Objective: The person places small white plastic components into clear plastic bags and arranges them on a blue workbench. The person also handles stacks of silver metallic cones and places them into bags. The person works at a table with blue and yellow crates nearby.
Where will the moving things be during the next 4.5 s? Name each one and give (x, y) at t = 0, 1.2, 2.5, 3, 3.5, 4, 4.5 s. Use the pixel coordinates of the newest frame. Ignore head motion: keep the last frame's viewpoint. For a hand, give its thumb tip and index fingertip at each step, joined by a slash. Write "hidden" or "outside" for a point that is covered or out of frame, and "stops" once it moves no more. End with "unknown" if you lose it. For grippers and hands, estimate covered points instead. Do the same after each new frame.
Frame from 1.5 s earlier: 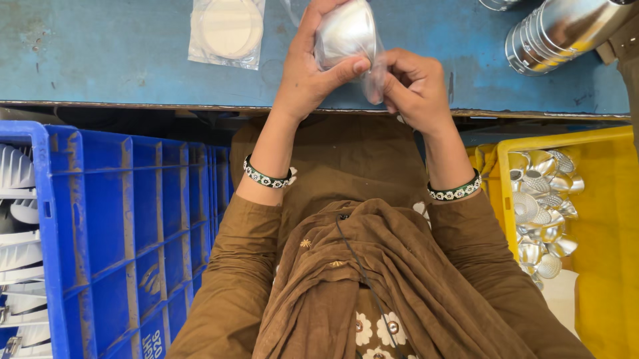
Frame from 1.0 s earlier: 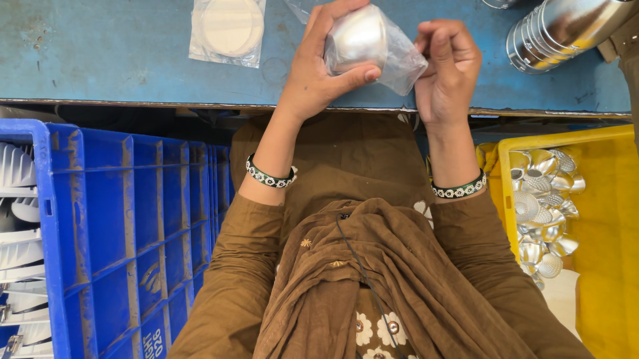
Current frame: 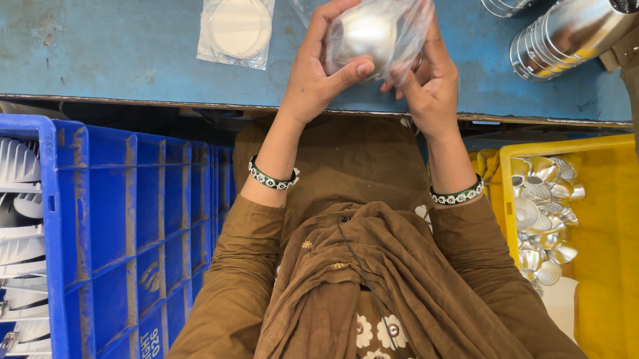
silver metallic cone: (365, 36) (364, 62) (582, 26) (579, 28) (574, 30) stops
clear plastic bag: (389, 38) (337, 43) (318, 71) (324, 65) (341, 72) (342, 87) (344, 82)
silver metallic cone: hidden hidden hidden hidden outside (375, 19) (375, 20)
clear plastic bag: hidden hidden hidden hidden outside (374, 9) (374, 12)
left hand: (370, 70)/(354, 12) (285, 20)/(309, 26) (277, 18)/(289, 5) (308, 23)/(297, 26) (316, 41)/(323, 46) (365, 64)/(350, 21) (357, 47)/(344, 10)
right hand: (392, 66)/(422, 6) (380, 79)/(397, 25) (617, 21)/(617, 20) (493, 13)/outside outside (359, 58)/(374, 51) (366, 59)/(381, 43)

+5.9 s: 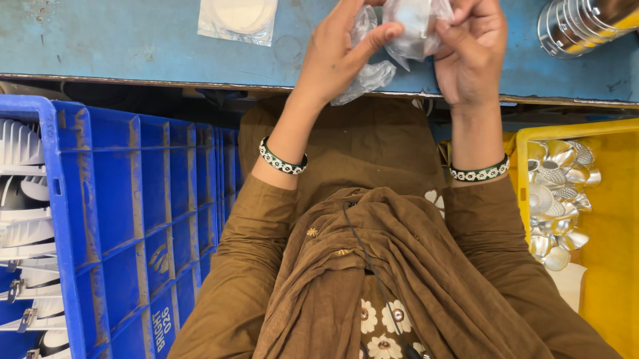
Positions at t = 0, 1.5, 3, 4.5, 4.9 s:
clear plastic bag: (365, 78) (356, 71) (364, 74) (351, 74) (334, 74)
silver metallic cone: (414, 22) (384, 14) (401, 5) (410, 0) (423, 13)
clear plastic bag: (414, 30) (390, 28) (402, 17) (397, 10) (355, 13)
left hand: (396, 30)/outside outside (366, 28)/(369, 15) (360, 13)/(355, 1) outside
right hand: (441, 22)/(459, 22) (399, 43)/(398, 37) (422, 28)/(425, 14) (429, 23)/outside (443, 13)/outside

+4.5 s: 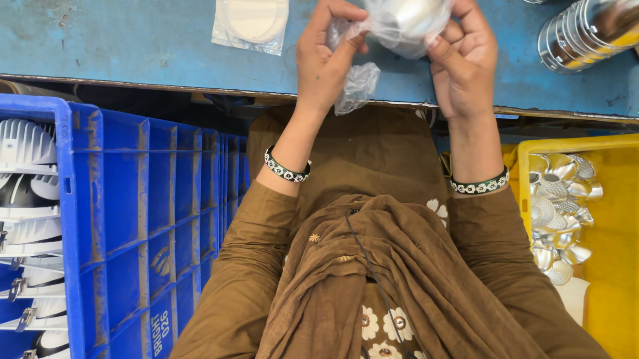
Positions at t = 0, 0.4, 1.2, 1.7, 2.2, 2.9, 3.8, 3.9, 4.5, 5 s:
clear plastic bag: (356, 86) (340, 86) (347, 88) (354, 85) (361, 97) (345, 103) (330, 94) (333, 93) (348, 93) (347, 93)
silver metallic cone: (413, 18) (426, 30) hidden hidden hidden hidden hidden hidden hidden hidden
clear plastic bag: (401, 27) (361, 29) (366, 49) (369, 56) hidden hidden hidden hidden hidden hidden
silver metallic cone: hidden hidden outside outside (385, 21) (364, 33) (339, 24) (345, 25) (358, 18) (355, 13)
clear plastic bag: hidden hidden outside outside (384, 30) (384, 40) (379, 32) (380, 37) (390, 46) (385, 43)
left hand: (366, 29)/(361, 18) (308, 12)/(309, 1) (322, 17)/(326, 5) (369, 22)/(351, 35) (403, 45)/outside (371, 52)/outside (303, 31)/outside (304, 27)/outside (352, 31)/outside (350, 28)/outside
right hand: (431, 40)/(439, 6) (446, 30)/outside unknown

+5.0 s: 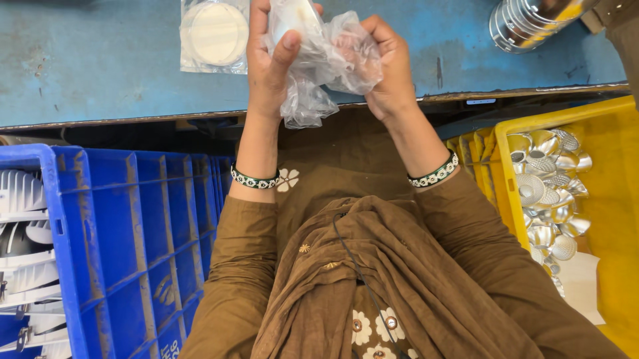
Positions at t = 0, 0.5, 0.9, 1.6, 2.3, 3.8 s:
clear plastic bag: (306, 103) (298, 100) (313, 100) (310, 105) (281, 89) (298, 94)
silver metallic cone: (297, 25) (290, 28) (320, 31) (325, 27) (340, 27) hidden
clear plastic bag: (332, 50) (320, 44) (345, 39) (346, 46) (296, 31) (337, 65)
left hand: (295, 40)/(291, 4) (259, 29)/outside (301, 24)/outside (327, 54)/(301, 12) (223, 20)/(234, 12) (252, 26)/(258, 27)
right hand: (339, 43)/(346, 39) (318, 69)/(326, 30) (348, 56)/(353, 4) (347, 62)/(344, 41) (366, 59)/(363, 14) (423, 21)/outside

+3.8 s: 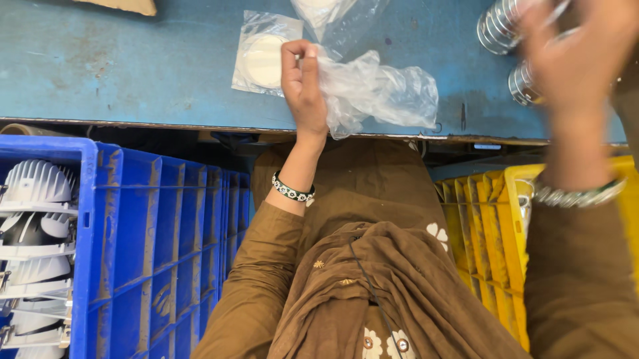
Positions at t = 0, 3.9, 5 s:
left hand: (311, 52)/(315, 53) outside (381, 68)/(382, 41)
right hand: (470, 62)/outside (389, 42)/(407, 18) (464, 43)/(453, 19)

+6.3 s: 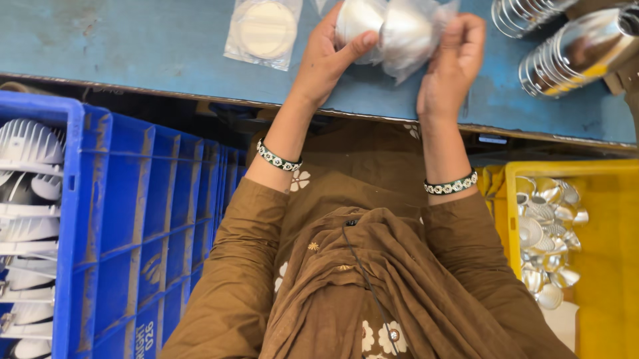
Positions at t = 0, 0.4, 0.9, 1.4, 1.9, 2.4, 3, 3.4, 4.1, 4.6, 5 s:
silver metallic cone: (407, 32) (424, 56) (336, 177) (346, 159) (336, 142) (431, 67) (404, 59) (410, 60) (563, 51) (581, 35) (581, 35)
clear plastic bag: (417, 40) (435, 47) (341, 178) (348, 158) (339, 145) (437, 67) (441, 68) (424, 133) (485, 113) (369, 83) (422, 79)
silver metallic cone: (359, 26) (362, 22) (359, 22) (359, 22) (359, 22) (359, 22) (359, 22) (359, 22) (359, 22) (358, 14) (408, 26)
clear plastic bag: (361, 32) (367, 28) (359, 19) (359, 19) (359, 19) (359, 19) (359, 19) (359, 19) (359, 19) (357, 7) (415, 6)
left hand: (374, 37)/outside (354, 21)/(358, 2) (321, 131)/(313, 111) (356, 168)/(349, 156) (336, 143)/(341, 120) (394, 69)/(388, 52) (408, 101)/(399, 22) (413, 97)/(395, 28) (332, 40)/(307, 9) (322, 41)/(308, 14) (366, 55)/(363, 34)
right hand: (458, 25)/(452, 22) (470, 27)/(462, 30) (408, 25)/(411, 30) (396, 34)/(400, 37) (353, 146)/(363, 134) (494, 34)/(488, 36) (502, 24)/(492, 18) (404, 85)/(423, 72) (532, 43)/(541, 30) (352, 21)/(363, 7) outside/(430, 4)

